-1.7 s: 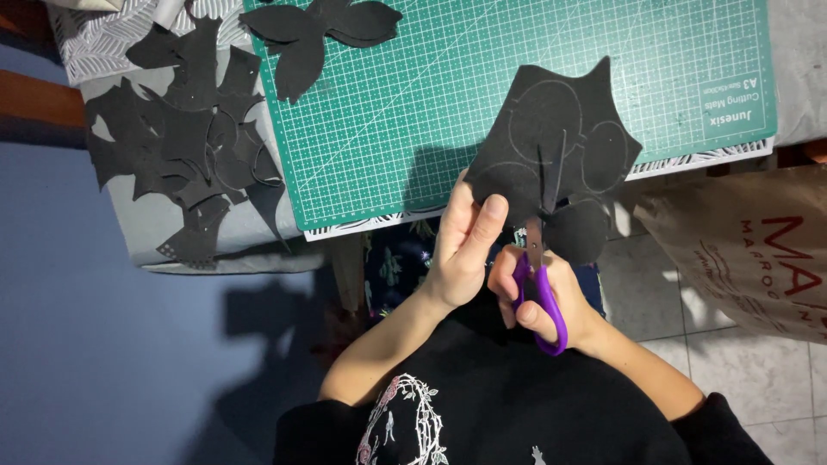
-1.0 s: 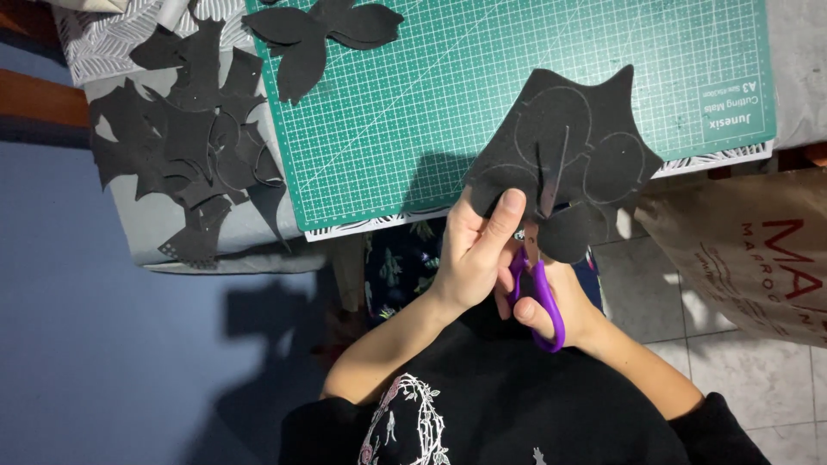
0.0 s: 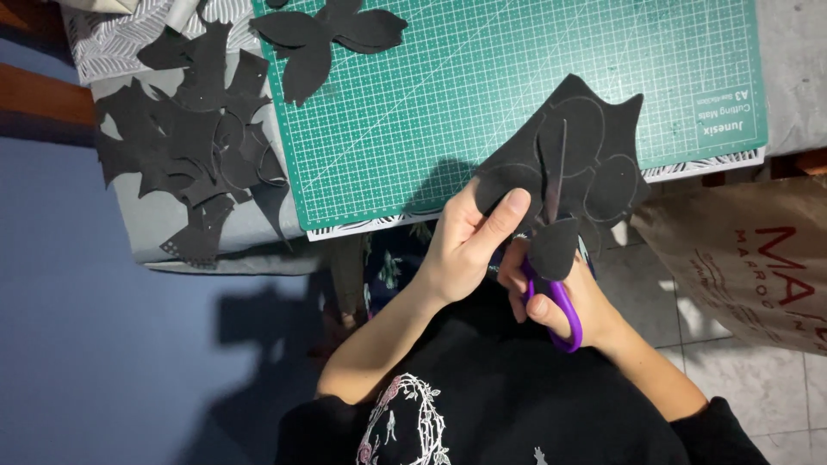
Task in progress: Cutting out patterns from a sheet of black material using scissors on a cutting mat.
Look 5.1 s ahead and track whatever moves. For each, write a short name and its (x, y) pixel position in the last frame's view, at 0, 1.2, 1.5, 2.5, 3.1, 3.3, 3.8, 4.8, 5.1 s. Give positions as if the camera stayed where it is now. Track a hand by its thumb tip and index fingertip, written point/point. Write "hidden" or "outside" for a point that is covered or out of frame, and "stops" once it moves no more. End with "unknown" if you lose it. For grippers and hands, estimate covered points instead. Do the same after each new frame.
purple-handled scissors: (548, 265) (550, 243) (552, 246) (565, 250) (566, 248) (568, 249) (569, 241) stops
black sheet with traced outlines: (569, 165) (570, 181) (576, 183) (575, 184) (577, 197) (580, 198) (583, 195) stops
left hand: (522, 201)/(538, 201) (523, 193)/(529, 220) (532, 199)/(539, 223) (531, 199)/(532, 221) (532, 205)/(527, 233) (534, 205)/(527, 233) (544, 193)/(532, 221) (540, 194)/(539, 212) (538, 198)/(532, 216)
right hand: (533, 308)/(520, 293) (533, 313)/(532, 299) (542, 323)/(527, 299) (547, 324)/(565, 311) (554, 326)/(565, 307) (558, 325)/(574, 308) (554, 317)/(558, 298) (559, 319)/(574, 300) (563, 313)/(565, 293)

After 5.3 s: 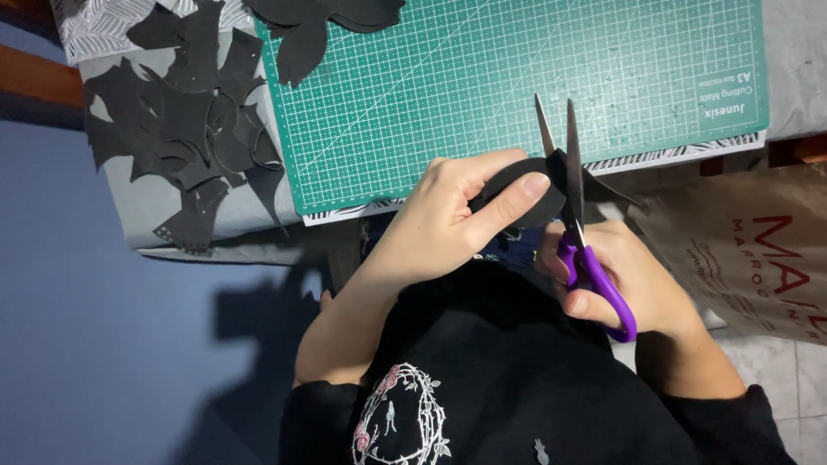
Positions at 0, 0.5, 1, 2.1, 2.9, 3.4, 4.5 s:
purple-handled scissors: (576, 230) (576, 230) (578, 229) (579, 226) (541, 224) (515, 167) (720, 181)
black sheet with traced outlines: (589, 186) (589, 200) (588, 206) (576, 180) (579, 148) (498, 167) (498, 167)
black rounded bow cutout: hidden hidden hidden hidden (530, 199) (476, 148) hidden
left hand: (539, 184)/(529, 209) (543, 190)/(533, 216) (535, 189)/(515, 221) (537, 169)/(533, 188) (525, 165)/(529, 183) (461, 125)/(473, 160) unknown
right hand: (560, 309)/(571, 287) (567, 316)/(568, 278) (563, 311)/(581, 281) (566, 309)/(591, 283) (520, 276)/(517, 264) (488, 219)/(496, 233) (697, 229)/(658, 220)

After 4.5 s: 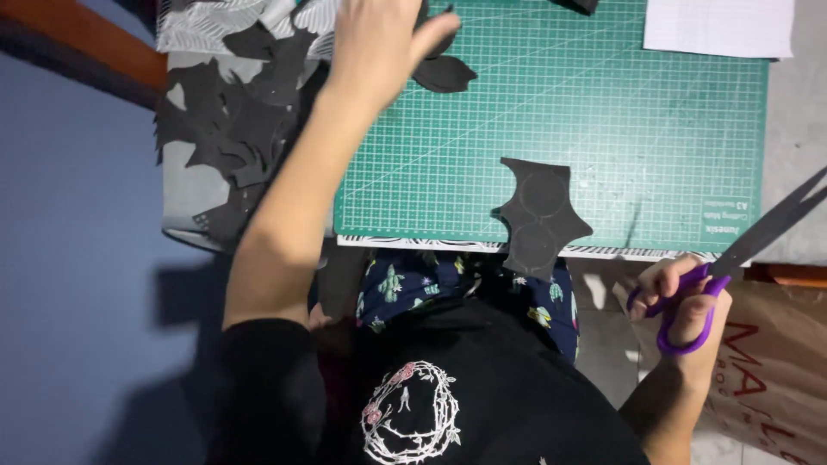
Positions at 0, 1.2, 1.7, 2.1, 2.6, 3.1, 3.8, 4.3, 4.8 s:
purple-handled scissors: (721, 267) (627, 259) (616, 289) (553, 299) (554, 295) (559, 296) (560, 299) (568, 296) (570, 287)
black sheet with traced outlines: (540, 216) (549, 231) (530, 188) (538, 184) (560, 171) (570, 173) (579, 174) (566, 185) (545, 208)
right hand: (701, 302)/(663, 293) (560, 286)/(598, 297) (577, 342)/(577, 324) (537, 365)/(534, 337) (529, 353)/(535, 322) (530, 353)/(542, 330) (536, 355)/(548, 337) (545, 359)/(542, 331) (549, 359)/(516, 324)

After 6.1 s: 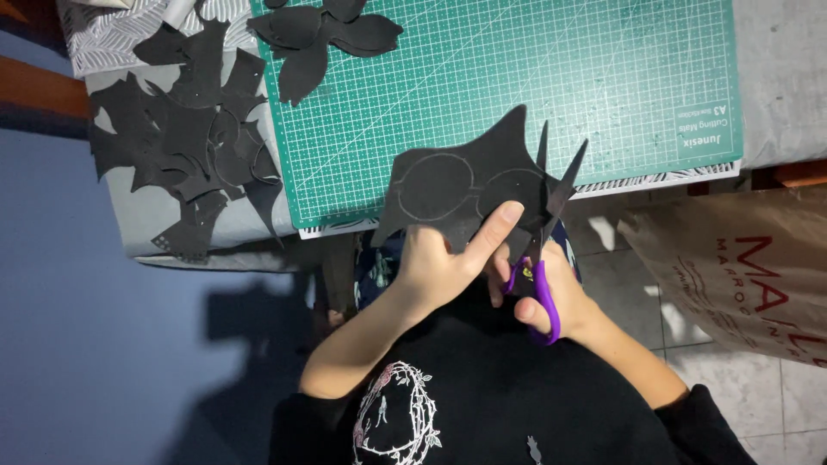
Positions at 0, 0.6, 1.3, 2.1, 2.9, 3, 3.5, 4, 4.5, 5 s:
black sheet with traced outlines: (465, 187) (462, 194) (461, 187) (459, 184) (467, 183) (470, 176) (495, 164) (490, 156) (509, 150) (511, 153)
left hand: (515, 206)/(502, 239) (516, 206)/(505, 245) (502, 222)/(494, 209) (497, 221)/(481, 228) (515, 225)/(478, 232) (521, 219)/(473, 242) (520, 210)/(464, 249) (502, 213)/(468, 247) (506, 213)/(470, 251) (491, 214)/(449, 253)
right hand: (522, 321)/(505, 289) (519, 315)/(507, 289) (529, 320)/(525, 300) (536, 326)/(535, 302) (539, 327)/(549, 304) (537, 327)/(546, 304) (532, 318)/(532, 292) (530, 320)/(544, 301) (537, 323)/(539, 296) (533, 322)/(551, 302)

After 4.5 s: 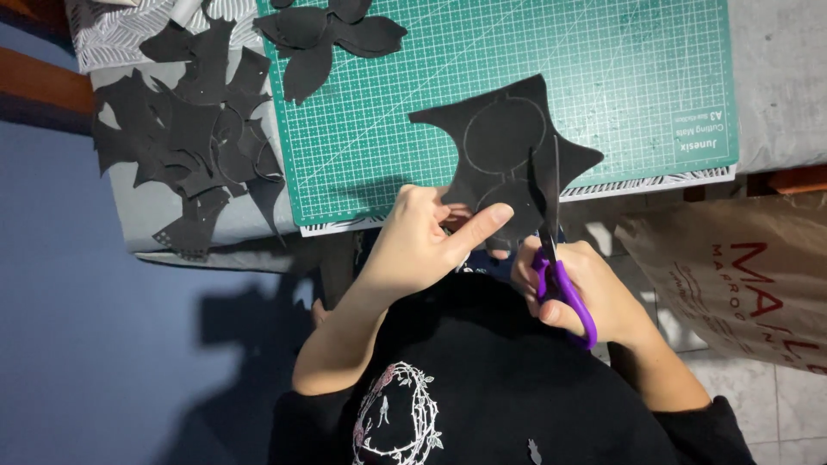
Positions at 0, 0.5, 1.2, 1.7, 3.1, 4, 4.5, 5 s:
black sheet with traced outlines: (513, 152) (515, 155) (537, 156) (541, 159) (561, 174) (557, 174) (538, 165) (532, 167)
left hand: (509, 214)/(473, 251) (495, 215)/(453, 253) (507, 210)/(437, 248) (503, 213)/(433, 246) (512, 216)/(489, 235) (510, 217)/(462, 240) (510, 193)/(495, 207) (521, 198)/(512, 218)
right hand: (540, 323)/(541, 298) (535, 323)/(553, 304) (540, 321)/(546, 297) (540, 326)/(560, 304) (554, 318)/(571, 290) (556, 319)/(588, 290) (538, 311)/(560, 287) (536, 309)/(532, 291)

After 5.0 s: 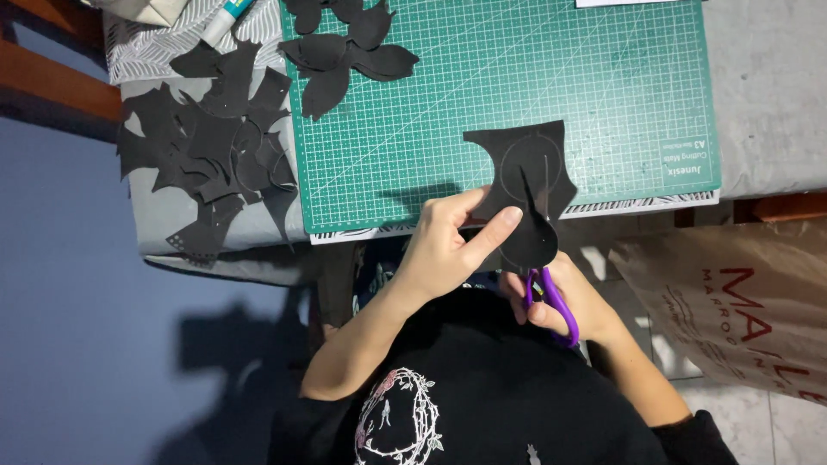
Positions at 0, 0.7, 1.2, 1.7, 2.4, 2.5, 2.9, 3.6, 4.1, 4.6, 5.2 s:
purple-handled scissors: (539, 269) (540, 282) (538, 286) (537, 289) (546, 263) (546, 264) (543, 269) (547, 269) (543, 264) (545, 258) (553, 246)
black sheet with traced outlines: (526, 187) (527, 201) (525, 204) (523, 204) (548, 214) (548, 219) (559, 225) (559, 227) (552, 235) (545, 235) (542, 241)
left hand: (516, 215)/(508, 234) (520, 229)/(489, 259) (522, 232)/(495, 257) (533, 229)/(501, 259) (533, 207)/(514, 241) (540, 213)/(517, 242) (542, 220)/(518, 260) (528, 219)/(510, 256) (528, 211)/(526, 231) (524, 219)/(523, 224) (535, 222)/(522, 243)
right hand: (531, 321)/(527, 306) (534, 336)/(514, 309) (515, 330)/(514, 316) (511, 327)/(518, 318) (530, 321)/(519, 306) (534, 322)/(513, 301) (527, 327)/(494, 305) (531, 314)/(522, 312) (528, 314)/(509, 306) (531, 319)/(525, 322) (548, 319)/(532, 317)

